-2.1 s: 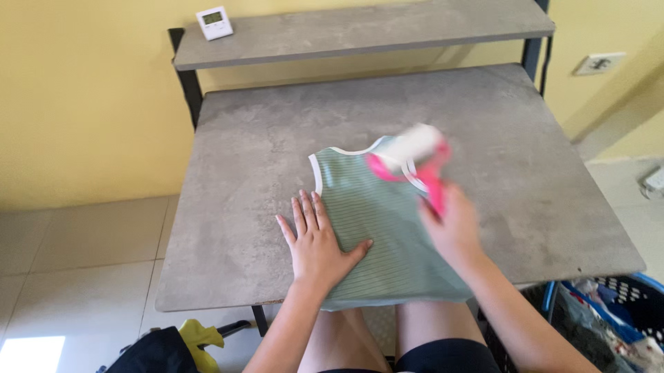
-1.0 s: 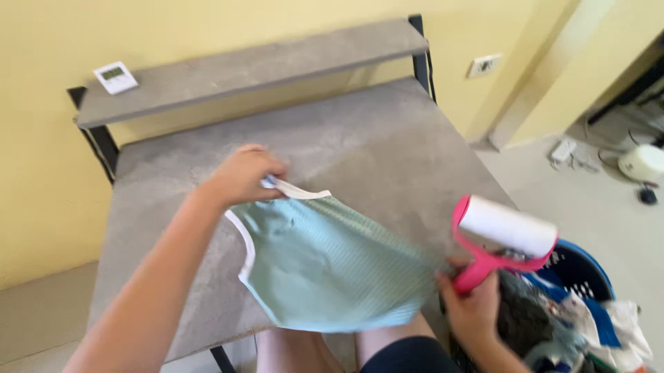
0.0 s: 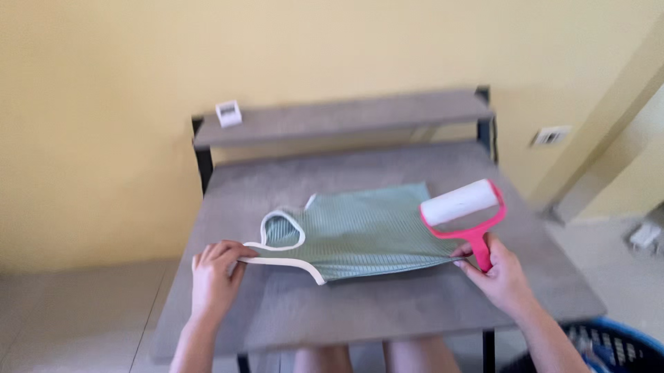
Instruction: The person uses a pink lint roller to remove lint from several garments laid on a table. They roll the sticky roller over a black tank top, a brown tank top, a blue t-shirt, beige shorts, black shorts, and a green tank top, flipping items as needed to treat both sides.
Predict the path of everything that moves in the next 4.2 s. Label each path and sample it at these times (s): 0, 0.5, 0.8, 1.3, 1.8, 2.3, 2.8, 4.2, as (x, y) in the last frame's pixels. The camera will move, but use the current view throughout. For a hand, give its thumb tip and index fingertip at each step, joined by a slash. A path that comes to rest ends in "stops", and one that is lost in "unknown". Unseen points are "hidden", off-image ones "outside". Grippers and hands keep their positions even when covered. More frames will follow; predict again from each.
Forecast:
pink lint roller: (467, 221) (419, 288) (336, 298) (449, 288) (404, 256) (363, 249) (447, 223) (489, 211)
green ribbed tank top with white trim: (353, 233) (355, 269) stops
left hand: (242, 265)/(250, 255) (256, 314)/(253, 294) (307, 303)/(278, 277) (312, 317)/(276, 278) (310, 286)/(294, 252) (307, 272)/(300, 244) (309, 266)/(301, 242) (323, 254)/(315, 231)
right hand: (461, 263)/(467, 246) (433, 292)/(455, 307) (344, 285)/(376, 292) (457, 281)/(485, 291) (418, 248)/(427, 256) (369, 242)/(391, 251) (448, 213)/(470, 224) (493, 231)/(508, 231)

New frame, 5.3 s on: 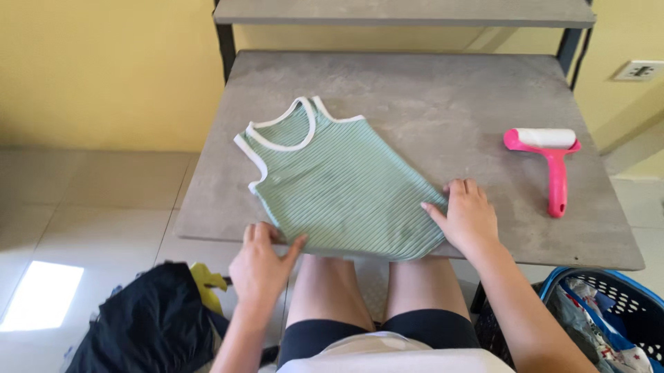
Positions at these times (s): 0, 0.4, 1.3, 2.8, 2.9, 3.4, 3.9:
green ribbed tank top with white trim: (342, 186) (296, 214) outside outside hidden hidden hidden
left hand: (300, 236)/(271, 235) (240, 254)/(237, 257) outside (319, 284)/(316, 275) (395, 291)/(396, 286) (578, 358)/(579, 350) (574, 342)/(575, 334)
right hand: (424, 205)/(445, 193) (366, 257)/(377, 252) (136, 314)/(109, 293) (457, 297)/(451, 296) (523, 326)/(522, 325) outside outside

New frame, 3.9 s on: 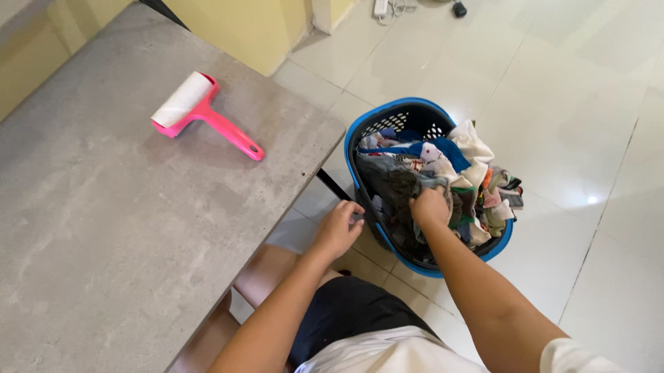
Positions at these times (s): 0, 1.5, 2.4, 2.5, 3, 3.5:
dark gray shorts: (397, 195) (396, 234) outside outside outside outside
left hand: (363, 221)/(361, 213) (403, 249)/(402, 212) outside outside unknown
right hand: (410, 199)/(423, 197) (407, 227)/(405, 216) (252, 355)/(252, 325) (225, 364)/(228, 338) outside (119, 286)/(89, 293)

